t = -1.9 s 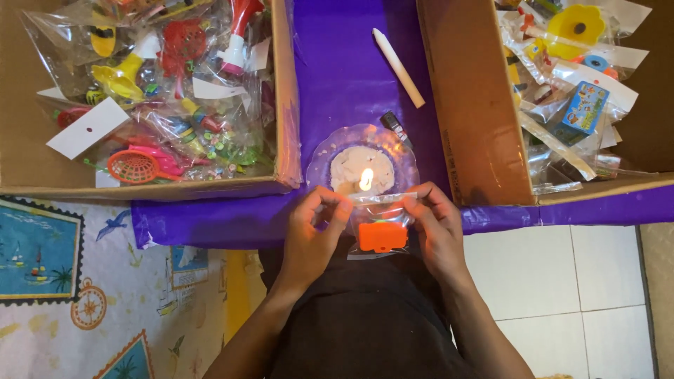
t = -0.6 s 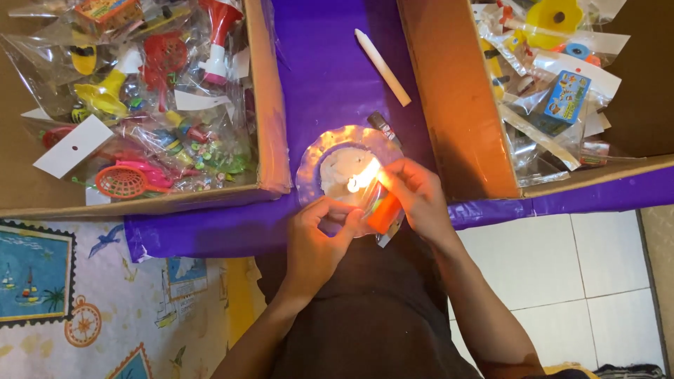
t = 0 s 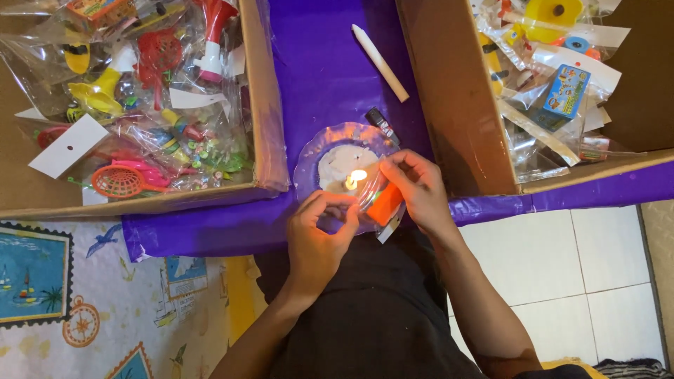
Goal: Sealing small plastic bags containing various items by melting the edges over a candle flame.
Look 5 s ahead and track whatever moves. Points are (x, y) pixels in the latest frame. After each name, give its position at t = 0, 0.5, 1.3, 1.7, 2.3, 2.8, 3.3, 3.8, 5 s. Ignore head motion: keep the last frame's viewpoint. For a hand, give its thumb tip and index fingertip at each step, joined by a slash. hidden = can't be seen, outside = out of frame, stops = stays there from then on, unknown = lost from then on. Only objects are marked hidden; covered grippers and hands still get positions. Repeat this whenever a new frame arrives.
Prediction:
clear plastic bag with orange toy: (382, 202) (381, 202) (368, 223) (358, 226) (364, 227) (384, 228) (360, 228) (361, 226) (365, 232)
left hand: (356, 210)/(356, 205) (347, 203)/(347, 199) (340, 197)/(321, 178) (338, 200)/(340, 207) (345, 194)/(344, 203) (359, 199)/(359, 208) (339, 196)/(340, 206) (338, 195)/(338, 205) (348, 208)/(344, 215)
right hand: (383, 162)/(380, 172) (383, 159)/(379, 172) (396, 194)/(392, 200) (387, 191)/(383, 201) (398, 193)/(395, 204) (418, 195)/(418, 204) (390, 193)/(392, 203) (390, 188)/(389, 198) (383, 197)/(377, 209)

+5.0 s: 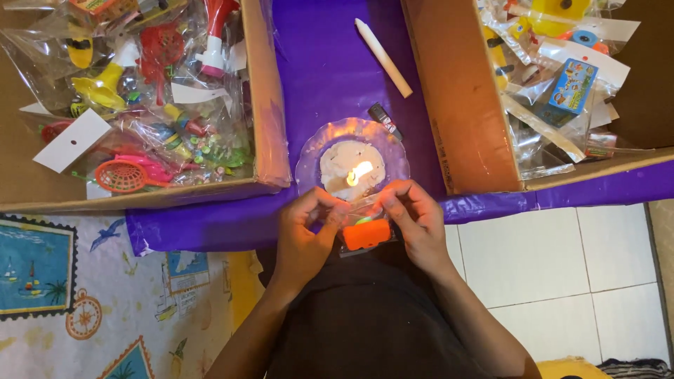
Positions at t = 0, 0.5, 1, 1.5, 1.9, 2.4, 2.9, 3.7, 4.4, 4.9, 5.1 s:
clear plastic bag with orange toy: (365, 228) (377, 220) (376, 210) (367, 217) (373, 214) (374, 239) (370, 239) (368, 218) (368, 249) (376, 239) (384, 220)
left hand: (348, 205)/(344, 212) (355, 206)/(353, 212) (354, 198)/(352, 204) (342, 205)/(341, 212) (348, 204)/(346, 211) (354, 219)/(351, 217) (361, 214)/(361, 215) (351, 208)/(346, 215) (350, 213)/(352, 221) (366, 221)/(366, 229) (362, 212)/(360, 221)
right hand: (383, 194)/(377, 205) (373, 183)/(372, 196) (375, 174)/(370, 181) (363, 176)/(362, 187) (368, 175)/(365, 187) (361, 205)/(365, 216) (364, 204)/(365, 210) (364, 178)/(362, 185) (358, 220)/(359, 229) (371, 206)/(371, 217) (387, 182)/(386, 194)

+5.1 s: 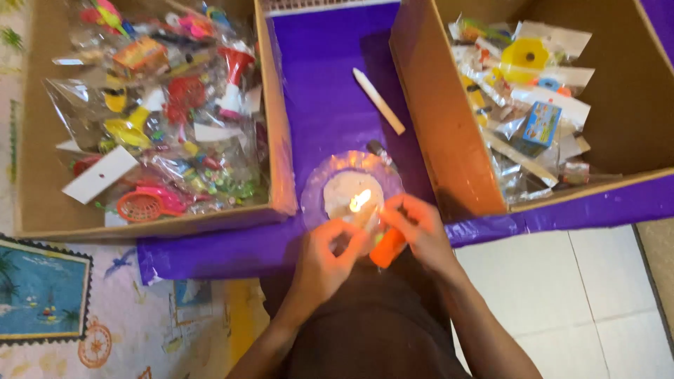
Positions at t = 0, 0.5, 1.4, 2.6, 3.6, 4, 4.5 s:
clear plastic bag with orange toy: (384, 242) (384, 230) (378, 232) (380, 235) (365, 245) (370, 246) (367, 264)
left hand: (365, 234)/(363, 243) (361, 223)/(360, 230) (352, 228)/(351, 233) (355, 228)/(353, 234) (339, 237)/(338, 244) (339, 239)/(341, 250) (334, 251)/(341, 250)
right hand: (386, 207)/(386, 219) (381, 194)/(379, 202) (374, 194)/(372, 200) (381, 199)/(378, 207) (362, 210)/(364, 218) (368, 208)/(367, 220) (361, 231)/(363, 242)

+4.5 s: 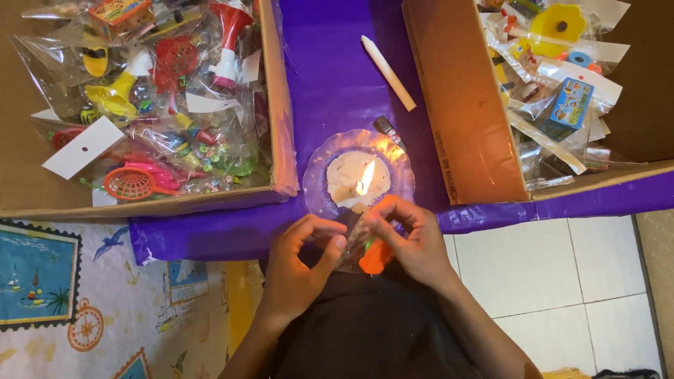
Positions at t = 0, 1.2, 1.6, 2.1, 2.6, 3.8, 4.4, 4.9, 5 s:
clear plastic bag with orange toy: (373, 252) (380, 242) (387, 222) (385, 213) (377, 221) (373, 263) (388, 240) (405, 218) (407, 216)
left hand: (339, 238)/(346, 237) (364, 231)/(368, 238) (368, 217)/(365, 225) (361, 209)/(357, 221) (350, 217)/(351, 229) (365, 232)/(366, 233) (370, 232)/(368, 248) (380, 222)/(377, 233) (380, 218)/(379, 230)
right hand: (368, 217)/(369, 228) (377, 207)/(377, 219) (385, 185)/(383, 194) (383, 174)/(380, 183) (374, 184)/(371, 191) (364, 230)/(369, 237) (389, 203)/(389, 215) (404, 180)/(402, 187) (406, 177)/(404, 181)

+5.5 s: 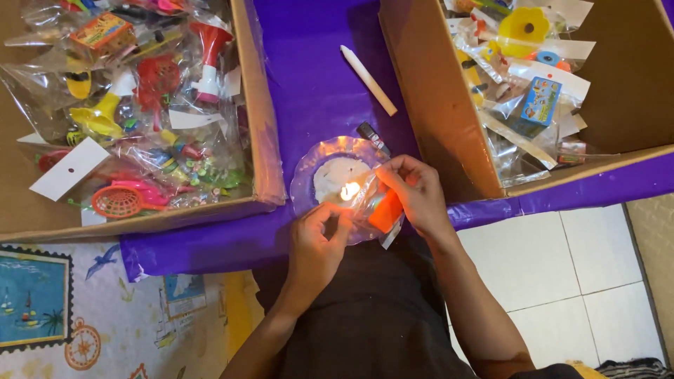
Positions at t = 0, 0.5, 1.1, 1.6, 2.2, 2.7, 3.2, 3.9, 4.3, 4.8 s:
clear plastic bag with orange toy: (382, 208) (372, 213) (364, 227) (365, 248) (359, 266) (362, 242) (348, 238) (353, 236) (350, 238) (352, 258)
left hand: (348, 213)/(349, 231) (341, 216)/(342, 235) (326, 233)/(332, 250) (331, 254)/(332, 271) (356, 238)/(352, 245) (342, 236)/(342, 245) (331, 211)/(337, 226) (332, 205)/(332, 217) (330, 206)/(331, 216) (339, 226)/(339, 233)
right hand: (378, 170)/(377, 175) (371, 175)/(367, 180) (361, 188)/(360, 197) (365, 213)/(369, 226) (357, 238)/(357, 246) (374, 218)/(378, 218) (370, 205)/(367, 213) (380, 203)/(378, 211) (381, 206)/(378, 214) (359, 224)/(366, 232)

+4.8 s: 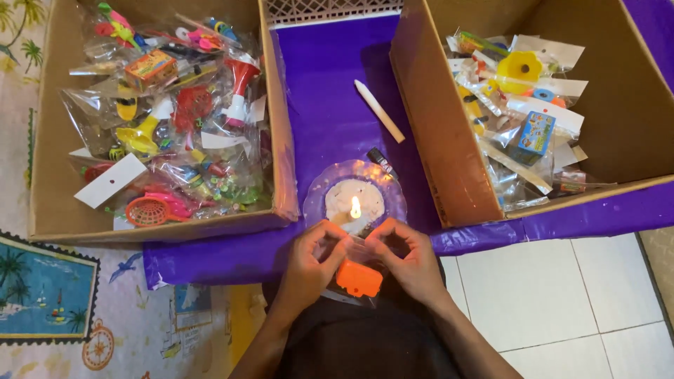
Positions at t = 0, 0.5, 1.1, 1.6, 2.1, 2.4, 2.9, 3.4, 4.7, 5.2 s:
clear plastic bag with orange toy: (358, 273) (356, 280) (342, 257) (359, 258) (363, 260) (346, 255) (350, 258) (361, 256) stops
left hand: (347, 241)/(346, 248) (350, 245)/(347, 255) (331, 223)/(332, 229) (347, 223)/(348, 227) (350, 224)/(350, 232) (331, 220)/(331, 228) (336, 222)/(336, 230) (344, 223)/(344, 230) (348, 222)/(347, 226) (342, 222)/(344, 228)
right hand: (366, 240)/(372, 248) (364, 245)/(368, 254) (364, 226)/(366, 236) (382, 224)/(381, 235) (388, 226)/(386, 237) (371, 221)/(370, 233) (374, 223)/(375, 232) (383, 217)/(383, 229) (387, 210)/(387, 220) (385, 212)/(383, 222)

